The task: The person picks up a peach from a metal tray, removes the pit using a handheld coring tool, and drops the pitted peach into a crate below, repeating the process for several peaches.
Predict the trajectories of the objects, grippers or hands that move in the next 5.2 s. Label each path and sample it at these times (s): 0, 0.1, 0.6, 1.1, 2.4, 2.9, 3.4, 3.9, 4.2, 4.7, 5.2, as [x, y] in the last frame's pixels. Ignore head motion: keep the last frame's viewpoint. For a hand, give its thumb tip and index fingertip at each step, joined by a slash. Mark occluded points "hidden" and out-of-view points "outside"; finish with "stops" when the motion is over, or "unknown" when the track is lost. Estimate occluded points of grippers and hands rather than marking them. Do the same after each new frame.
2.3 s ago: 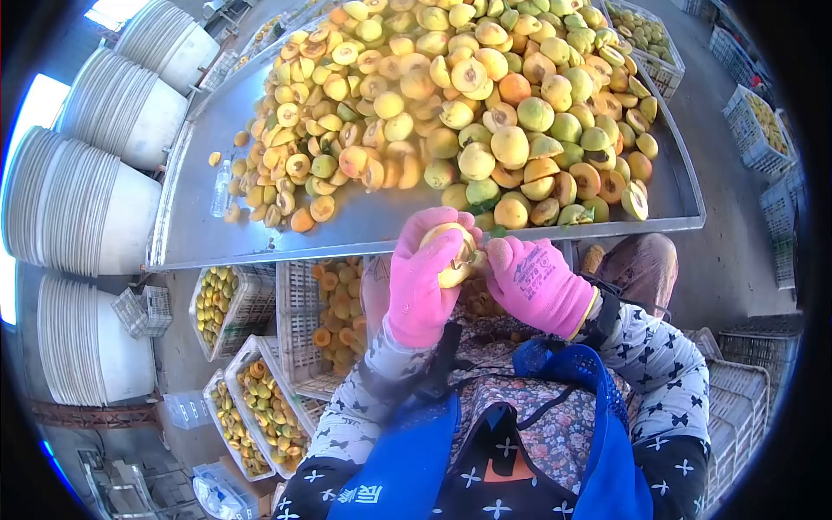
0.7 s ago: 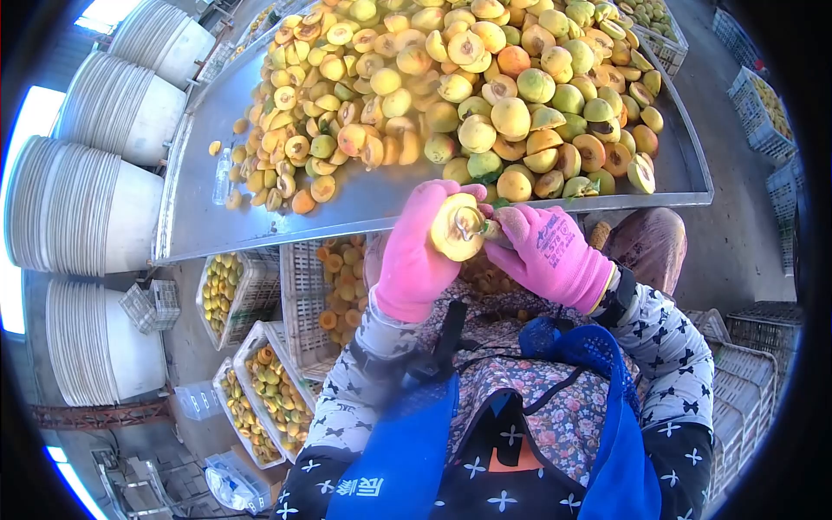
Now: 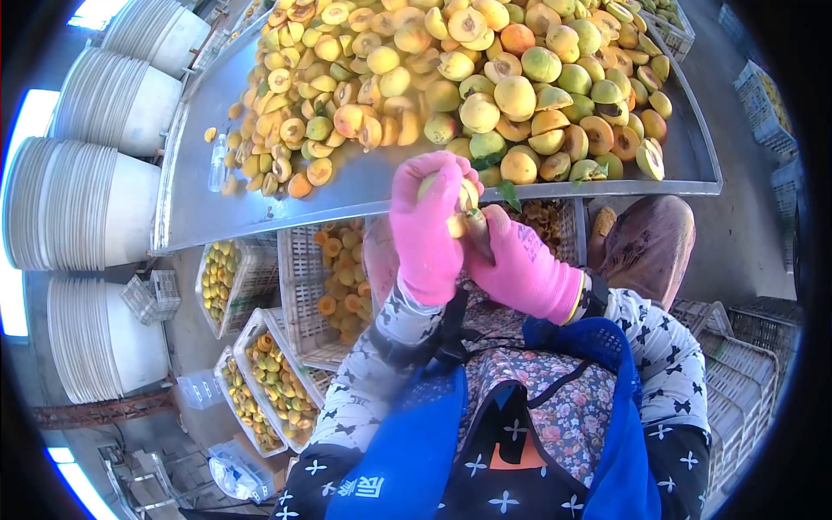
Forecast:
metal coring tool: [477, 229] [481, 215] [480, 229] [471, 243] [478, 246] [476, 249] [475, 246] [479, 261] [479, 262] [510, 202] [506, 198]
yellow peach half: [452, 203] [455, 205] [449, 209] [442, 210] [457, 220] [457, 209] [462, 215] [452, 243] [460, 246] [447, 210] [451, 198]
left hand: [447, 172]/[450, 159] [432, 170]/[439, 160] [455, 189]/[453, 173] [441, 189]/[448, 172] [450, 181]/[474, 186] [440, 181]/[455, 182] [451, 182]/[464, 188] [466, 208]/[484, 222] [458, 208]/[478, 221] [415, 184]/[442, 174] [434, 185]/[444, 161]
right hand: [468, 253]/[483, 230] [484, 238]/[489, 211] [476, 255]/[488, 236] [459, 270]/[468, 249] [468, 282]/[473, 275] [459, 283]/[466, 268] [464, 281]/[472, 276] [477, 299]/[482, 295] [480, 284]/[487, 276] [486, 223]/[496, 216] [505, 218]/[517, 197]

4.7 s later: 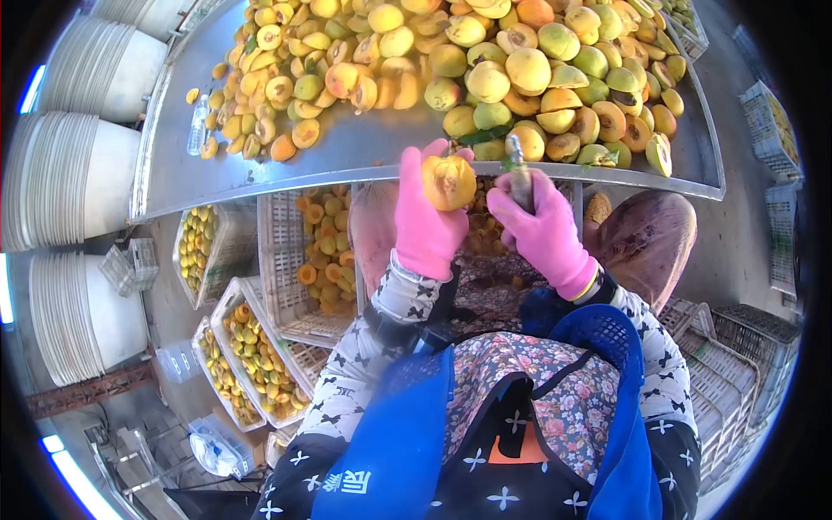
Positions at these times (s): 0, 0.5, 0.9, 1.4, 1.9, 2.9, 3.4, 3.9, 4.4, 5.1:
metal coring tool: [520, 179] [521, 175] [502, 189] [487, 212] [474, 213] [492, 222] [486, 217] [481, 226] [511, 283] [525, 239]
yellow peach half: [449, 182] [460, 169] [472, 177] [463, 181] [458, 180] [474, 195] [476, 183] [475, 191] [393, 226] hidden
left hand: [416, 150]/[446, 142] [443, 153]/[455, 127] [449, 156]/[456, 133] [462, 163]/[460, 141] [460, 159]/[458, 151] [481, 150]/[488, 162] [464, 148]/[479, 156] [462, 154]/[483, 169] [382, 190]/[410, 196] [383, 92]/[380, 96]
right hand: [492, 199]/[502, 193] [518, 196]/[532, 176] [505, 212]/[515, 181] [478, 230]/[490, 211] [463, 240]/[472, 223] [479, 252]/[482, 245] [475, 239]/[484, 225] [471, 257]/[474, 252] [508, 298]/[517, 278] [517, 258]/[523, 242]

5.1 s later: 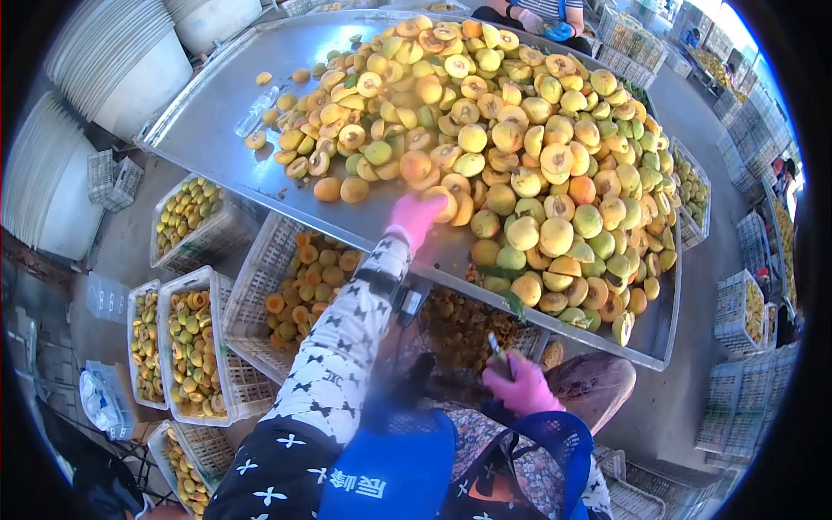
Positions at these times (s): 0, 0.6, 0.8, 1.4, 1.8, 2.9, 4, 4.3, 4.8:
metal coring tool: [499, 360] [508, 298] [505, 305] [500, 325] [511, 352] [539, 346] [527, 308] [523, 318] [514, 338]
yellow-orange peach half: [439, 204] [496, 276] [499, 287] [511, 295] [509, 322] hidden hidden hidden hidden
yellow peach half: [355, 190] [355, 190] [355, 190] [355, 190] [355, 190] [355, 189] [511, 292] [509, 301] [521, 313]
left hand: [444, 199]/[434, 198] [495, 234]/[513, 250] [500, 235]/[517, 261] [514, 252]/[521, 268] [535, 282]/[532, 312] [358, 195]/[335, 179] [522, 289]/[535, 261] [507, 277]/[532, 263] [528, 293]/[537, 280]
right hand: [488, 373]/[496, 362] [505, 309]/[518, 301] [505, 317]/[518, 304] [487, 344]/[495, 334] [500, 377]/[493, 376] [533, 360]/[536, 354] [517, 321]/[534, 297] [515, 334]/[533, 307] [497, 358]/[514, 343]

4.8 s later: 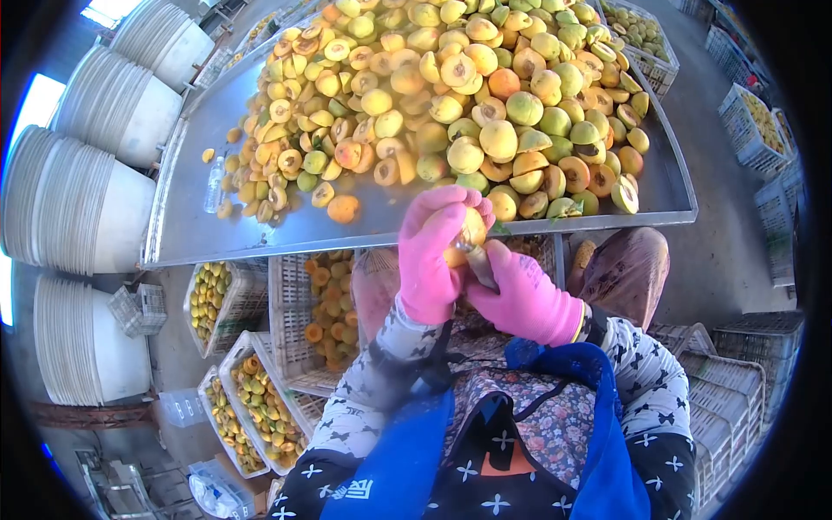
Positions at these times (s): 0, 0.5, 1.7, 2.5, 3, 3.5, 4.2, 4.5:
metal coring tool: [478, 263] [476, 274] [484, 289] [524, 334] [538, 334] [555, 334] [500, 238] [479, 214]
yellow peach half: [465, 235] [465, 240] [468, 263] [307, 300] hidden hidden hidden hidden
orange peach half: [343, 208] [343, 208] [343, 208] [343, 208] [363, 204] [383, 200] [408, 192] [444, 192]
small peach slice: hidden hidden hidden [495, 364] [619, 461] [506, 402] stops
left hand: [450, 213]/[458, 195] [428, 193]/[467, 206] [480, 216]/[494, 254] [280, 282]/[280, 273] [353, 205]/[327, 191] [372, 199]/[352, 189] [374, 185]/[397, 156] [405, 180]/[440, 158]
right hand: [472, 291]/[481, 267] [465, 298]/[477, 281] [476, 324]/[481, 322] [521, 388]/[499, 372] [564, 497]/[533, 477] [514, 390]/[488, 370] [492, 261]/[497, 236] [474, 238]/[484, 210]

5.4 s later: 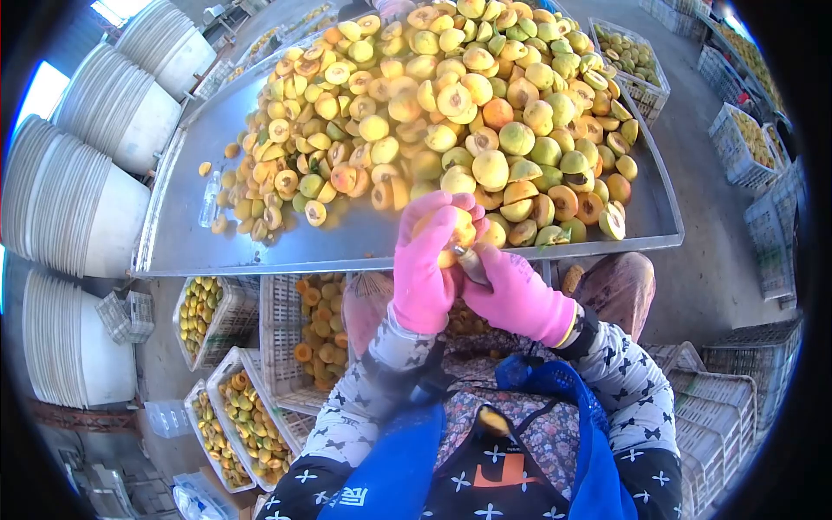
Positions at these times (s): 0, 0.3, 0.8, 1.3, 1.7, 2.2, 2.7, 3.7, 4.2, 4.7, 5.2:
metal coring tool: [471, 264] [464, 273] [481, 309] [490, 373] [490, 294] [463, 239] [463, 279] [491, 308] [502, 314] [497, 308] [452, 238]
orange peach half: [449, 234] [448, 238] [417, 260] hidden hidden hidden hidden hidden hidden hidden hidden
red-blushed peach half: [345, 177] [345, 177] [345, 177] [348, 178] [333, 192] [419, 232] [429, 242] [338, 299] hidden hidden hidden
left hand: [436, 207]/[450, 195] [407, 197]/[444, 204] [413, 225]/[433, 234] [354, 173]/[329, 158] [309, 194]/[325, 175] [411, 225]/[410, 195] [434, 231]/[433, 211] [321, 270]/[333, 273] [323, 202]/[318, 201] [368, 181]/[349, 173] [382, 206]/[376, 177]
right hand: [462, 282]/[476, 266] [451, 301]/[454, 299] [481, 340]/[481, 333] [497, 402]/[474, 377] [492, 326]/[488, 306] [461, 257]/[462, 221] [452, 300]/[469, 284] [486, 332]/[492, 329] [494, 333]/[501, 328] [489, 329]/[494, 318] [444, 262]/[452, 234]

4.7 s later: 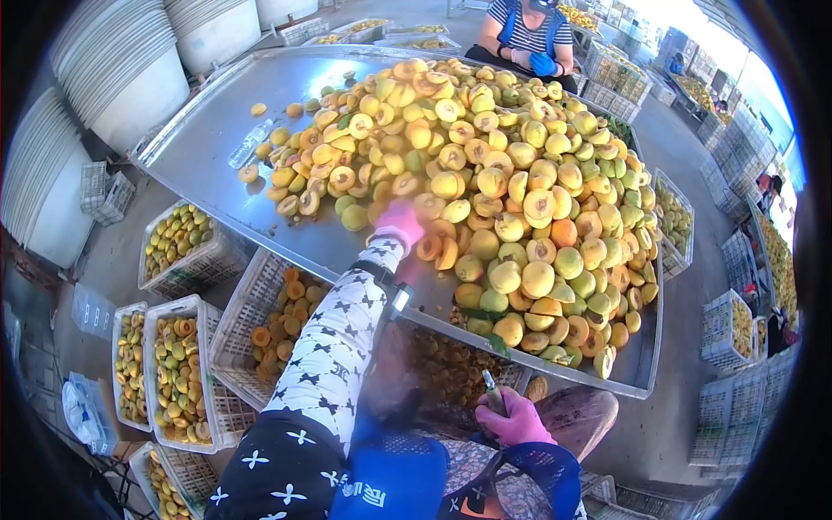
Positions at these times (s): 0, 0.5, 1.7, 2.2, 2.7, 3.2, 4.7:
metal coring tool: [494, 396] [506, 334] [514, 376] [511, 376] [490, 403] [527, 402] [554, 331]
golden peach half: hidden [456, 269] [519, 345] [521, 345] [321, 320] hidden hidden
orange-yellow peach half: hidden hidden [416, 252] [416, 252] [416, 252] [410, 248] [511, 348]
left hand: [425, 226]/[409, 208] [459, 275]/[463, 243] [526, 312]/[532, 319] [530, 300]/[540, 325] [348, 286]/[350, 276] [415, 258]/[401, 232] [496, 311]/[517, 303]
right hand: [481, 411]/[486, 403] [490, 350]/[509, 331] [499, 403]/[497, 401] [495, 400]/[493, 399] [490, 418]/[496, 408] [522, 419]/[529, 402] [535, 336]/[527, 334]

